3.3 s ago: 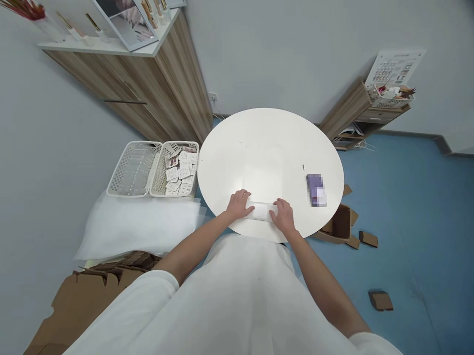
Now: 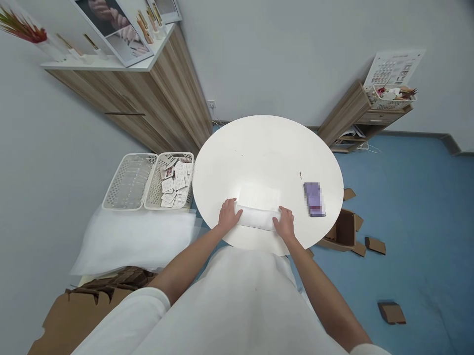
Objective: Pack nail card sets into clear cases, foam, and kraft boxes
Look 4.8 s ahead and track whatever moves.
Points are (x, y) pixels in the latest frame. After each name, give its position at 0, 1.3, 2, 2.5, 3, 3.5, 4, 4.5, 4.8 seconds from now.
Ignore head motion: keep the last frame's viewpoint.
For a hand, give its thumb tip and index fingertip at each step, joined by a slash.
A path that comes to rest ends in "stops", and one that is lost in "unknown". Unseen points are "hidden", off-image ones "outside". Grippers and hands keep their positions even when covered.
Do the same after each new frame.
white foam-wrapped packet: (257, 217) (255, 216) (246, 215) (243, 217) (245, 215) (246, 210) (246, 211) (247, 214) (249, 222)
left hand: (242, 212)/(239, 203) (257, 235)/(262, 217) (239, 229)/(232, 216) (234, 220)/(233, 220) (239, 221)/(235, 222) (244, 225)/(249, 226) (244, 232)/(248, 222) (247, 240)/(250, 222) (245, 248)/(245, 221)
right hand: (276, 219)/(279, 209) (265, 221)/(262, 221) (259, 225)/(259, 210) (255, 227)/(256, 212) (252, 228)/(253, 213) (246, 229)/(247, 214) (251, 231)/(251, 212) (254, 237)/(247, 221) (257, 248)/(250, 228)

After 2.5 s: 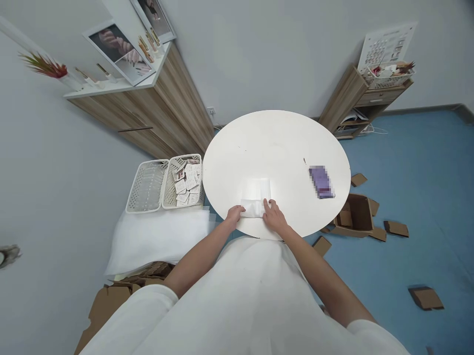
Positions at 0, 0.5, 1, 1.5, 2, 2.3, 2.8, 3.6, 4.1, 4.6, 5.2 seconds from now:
left hand: (245, 210)/(244, 210) (250, 210)/(246, 211) (256, 213)/(260, 214) (256, 220)/(259, 210) (260, 226)/(261, 210) (259, 233)/(256, 209) (262, 228)/(260, 212) (253, 207)/(251, 202) (253, 209)/(251, 202) (251, 212)/(246, 208) (258, 213)/(248, 206)
right hand: (266, 214)/(265, 200) (264, 215)/(263, 201) (258, 217)/(257, 203) (263, 218)/(261, 200) (266, 224)/(257, 209) (270, 233)/(262, 215) (267, 226)/(263, 217) (264, 205)/(264, 199) (264, 220)/(266, 206) (280, 217)/(279, 206) (266, 214)/(267, 203)

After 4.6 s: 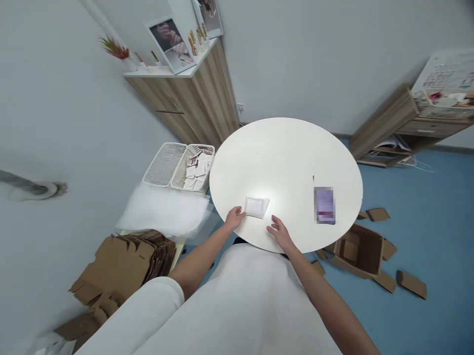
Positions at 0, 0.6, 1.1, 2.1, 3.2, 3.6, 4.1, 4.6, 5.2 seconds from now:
white foam-wrapped packet: (256, 207) (253, 206) (227, 181) (218, 172) stops
kraft cardboard mailer box: (115, 268) (115, 268) (115, 268) (115, 268) (115, 268) (115, 268) (109, 283) (100, 284) (100, 285)
left hand: (244, 213)/(241, 208) (249, 216)/(243, 207) (224, 192)/(219, 184) (220, 190)/(215, 179) (179, 250)/(178, 242) (129, 298)/(124, 290) (130, 304)/(123, 293) (114, 302)/(125, 297) (122, 310)/(131, 297)
right hand: (268, 227)/(271, 216) (256, 219)/(261, 209) (223, 189)/(232, 183) (219, 184)/(228, 178) (194, 228)/(197, 224) (149, 252)/(154, 242) (138, 253)/(143, 253) (125, 285)/(134, 276) (120, 272)/(131, 248)

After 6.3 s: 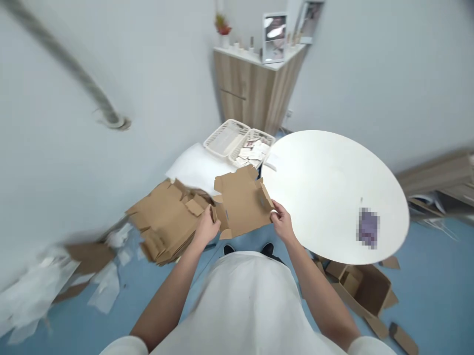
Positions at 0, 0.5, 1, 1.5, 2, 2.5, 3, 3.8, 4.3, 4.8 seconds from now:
kraft cardboard mailer box: (241, 201) (315, 209) (316, 208) (317, 201) (316, 201) (317, 202) (313, 207) (306, 206) stops
left hand: (219, 220)/(214, 204) (287, 206)/(287, 196) (290, 199)/(292, 194) (294, 207)/(297, 197) (293, 216)/(303, 213) (297, 213)/(310, 195) (293, 215)/(310, 201) (282, 206)/(284, 189) (283, 206)/(288, 196) (282, 200)/(285, 197)
right hand: (273, 215)/(271, 200) (347, 236)/(337, 232) (342, 238)/(335, 234) (339, 236)/(350, 236) (340, 208)/(346, 208) (340, 203)/(336, 203) (326, 215)/(335, 208) (305, 231)/(317, 210) unknown

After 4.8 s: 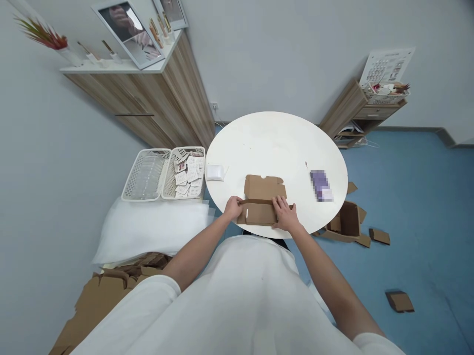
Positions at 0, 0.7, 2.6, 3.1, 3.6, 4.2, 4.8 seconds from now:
left hand: (240, 208)/(242, 203) (244, 211)/(243, 202) (255, 223)/(250, 195) (255, 224)/(251, 196) (255, 224)/(251, 196) (255, 225)/(251, 196) (252, 226)/(248, 204)
right hand: (273, 227)/(273, 199) (269, 228)/(271, 200) (289, 211)/(286, 210) (285, 223)/(291, 200) (278, 217)/(284, 198) (276, 215)/(278, 214) (279, 216)/(281, 217)

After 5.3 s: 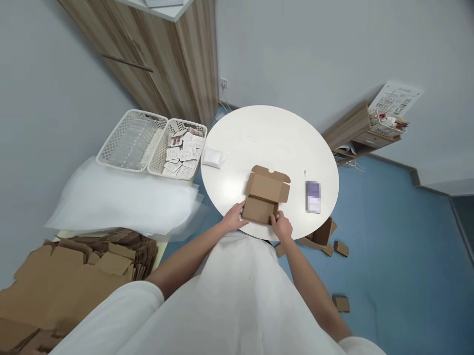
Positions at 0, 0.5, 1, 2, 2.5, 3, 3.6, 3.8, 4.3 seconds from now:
white foam-wrapped packet: (213, 158) (213, 158) (213, 158) (214, 159) (224, 172) (233, 184) (275, 190) stops
kraft cardboard mailer box: (264, 196) (275, 186) (279, 180) stops
left hand: (248, 223)/(247, 202) (262, 204)/(254, 195) (268, 200)/(261, 188) (216, 167)/(211, 156) (216, 177)/(213, 167) (227, 186)/(228, 179) (269, 192)/(268, 183) stops
right hand: (273, 216)/(276, 216) (287, 209)/(284, 204) (287, 208)/(287, 199) (223, 167)/(229, 162) (233, 185)/(238, 181) (237, 189)/(240, 182) (283, 197)/(282, 192) (280, 198)/(278, 194) (283, 197)/(282, 189)

